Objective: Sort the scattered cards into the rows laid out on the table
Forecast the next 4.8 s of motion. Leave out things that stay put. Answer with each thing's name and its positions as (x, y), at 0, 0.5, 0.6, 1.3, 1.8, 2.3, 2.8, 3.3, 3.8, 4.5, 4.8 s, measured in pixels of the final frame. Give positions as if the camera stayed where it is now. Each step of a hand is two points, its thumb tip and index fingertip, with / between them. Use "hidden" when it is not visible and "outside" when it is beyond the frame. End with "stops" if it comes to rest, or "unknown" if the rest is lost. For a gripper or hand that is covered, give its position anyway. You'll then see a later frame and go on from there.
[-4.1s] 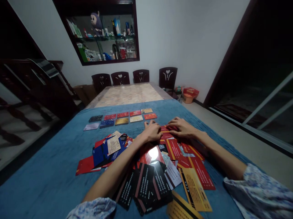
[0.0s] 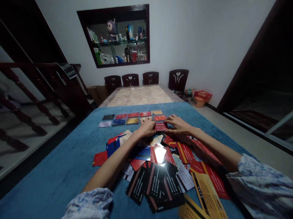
red card with white text: (160, 127) (148, 126) (146, 126) (129, 120) (122, 117) (119, 115) (119, 115) stops
left hand: (154, 131)/(156, 128) (143, 131)/(143, 129) (140, 131)/(141, 129) (125, 126)/(127, 124) (119, 123)/(120, 121) (116, 119)/(117, 119) (116, 119)/(118, 119) (116, 121)/(118, 121) (116, 120)/(118, 120) stops
right hand: (166, 131)/(162, 124) (154, 131)/(152, 124) (152, 130)/(150, 125) (136, 126)/(137, 122) (128, 123)/(130, 119) (125, 118)/(126, 116) stops

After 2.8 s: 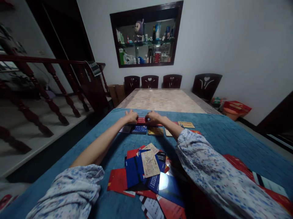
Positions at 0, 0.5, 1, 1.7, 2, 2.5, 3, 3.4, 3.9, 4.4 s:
left hand: (135, 123)/(137, 123) (135, 125)/(136, 125) (135, 124)/(137, 124) (136, 124)/(138, 123) (136, 123)/(139, 123) (137, 122)/(139, 122) (133, 132)/(140, 129) (134, 143)/(141, 141) (144, 158)/(152, 156) (140, 170)/(150, 160)
right hand: (146, 124)/(147, 121) (145, 125)/(147, 123) (146, 125)/(146, 123) (145, 125)/(146, 122) (145, 125)/(146, 122) (147, 123)/(145, 121) (153, 132)/(150, 133) (153, 147)/(150, 147) (155, 158)/(152, 158) (154, 166)/(151, 162)

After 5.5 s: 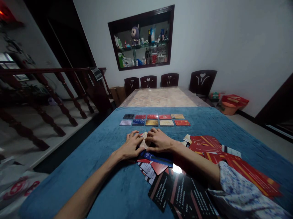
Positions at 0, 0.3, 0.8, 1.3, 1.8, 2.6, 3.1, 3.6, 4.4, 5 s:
beige printed card: (144, 143) (144, 143) (144, 140) (144, 137) (144, 136) (145, 135) (149, 133) (159, 129) (166, 123) (165, 121)
left hand: (144, 148)/(146, 142) (143, 148)/(146, 142) (136, 143)/(143, 142) (136, 139)/(142, 134) (137, 140)/(140, 133) (141, 140)/(142, 131) (144, 138)/(146, 129) (154, 135)/(155, 129) (162, 128)/(161, 124) (162, 126)/(161, 124)
right hand: (146, 151)/(148, 145) (147, 149)/(149, 146) (150, 144)/(150, 145) (150, 136)/(146, 135) (150, 134)/(146, 132) (152, 136)/(147, 130) (155, 137)/(152, 129) (165, 135)/(164, 129) (172, 127)/(171, 123) (171, 123)/(170, 122)

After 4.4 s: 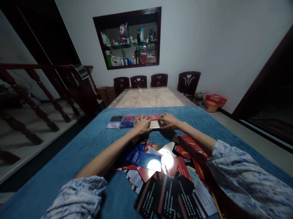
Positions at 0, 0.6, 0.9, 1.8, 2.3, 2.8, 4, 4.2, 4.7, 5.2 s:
left hand: (151, 130)/(151, 126) (151, 127)/(150, 125) (151, 128)/(150, 126) (150, 128)/(152, 125) (151, 126)/(152, 124) (159, 128)/(162, 124) (190, 140)/(199, 143) (189, 139)/(196, 140) (185, 138)/(189, 137) (183, 135)/(187, 137)
right hand: (161, 128)/(160, 124) (160, 124)/(159, 123) (161, 125)/(160, 123) (161, 125)/(160, 125) (163, 124)/(162, 121) (180, 125)/(177, 125) (203, 138)/(200, 138) (202, 139)/(199, 138) (197, 140)/(195, 136) (199, 137)/(196, 137)

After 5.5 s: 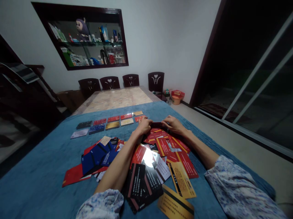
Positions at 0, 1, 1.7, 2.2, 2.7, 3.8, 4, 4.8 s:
red card with white text: (157, 124) (156, 123) (157, 121) (156, 121) (156, 121) (149, 125) (145, 125) (126, 127)
left hand: (147, 127)/(153, 126) (148, 124)/(151, 124) (148, 121)/(152, 121) (147, 122)/(152, 118) (148, 122)/(152, 120) (144, 128)/(145, 122) (140, 129)/(142, 124) (120, 133)/(124, 127)
right hand: (161, 123)/(162, 126) (162, 124)/(158, 118) (162, 125)/(159, 117) (163, 124)/(160, 118) (162, 124)/(160, 117) (154, 128)/(151, 121) (151, 129)/(148, 122) (134, 130)/(130, 124)

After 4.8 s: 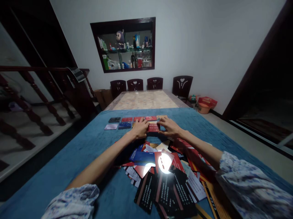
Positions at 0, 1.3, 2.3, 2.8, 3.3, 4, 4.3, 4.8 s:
red card with white text: (153, 128) (129, 118) (125, 117) stops
left hand: (146, 132)/(150, 127) (125, 124)/(129, 121) (122, 122)/(124, 122) (122, 123)/(124, 122) (122, 122)/(125, 122) (125, 120)/(127, 117) (127, 120)/(130, 119) (135, 125)/(138, 127)
right hand: (159, 132)/(156, 125) (136, 124)/(136, 121) (132, 122)/(132, 120) (131, 122)/(132, 121) (131, 122)/(131, 121) (135, 120)/(135, 120) (138, 119)/(138, 121) (148, 122)/(149, 124)

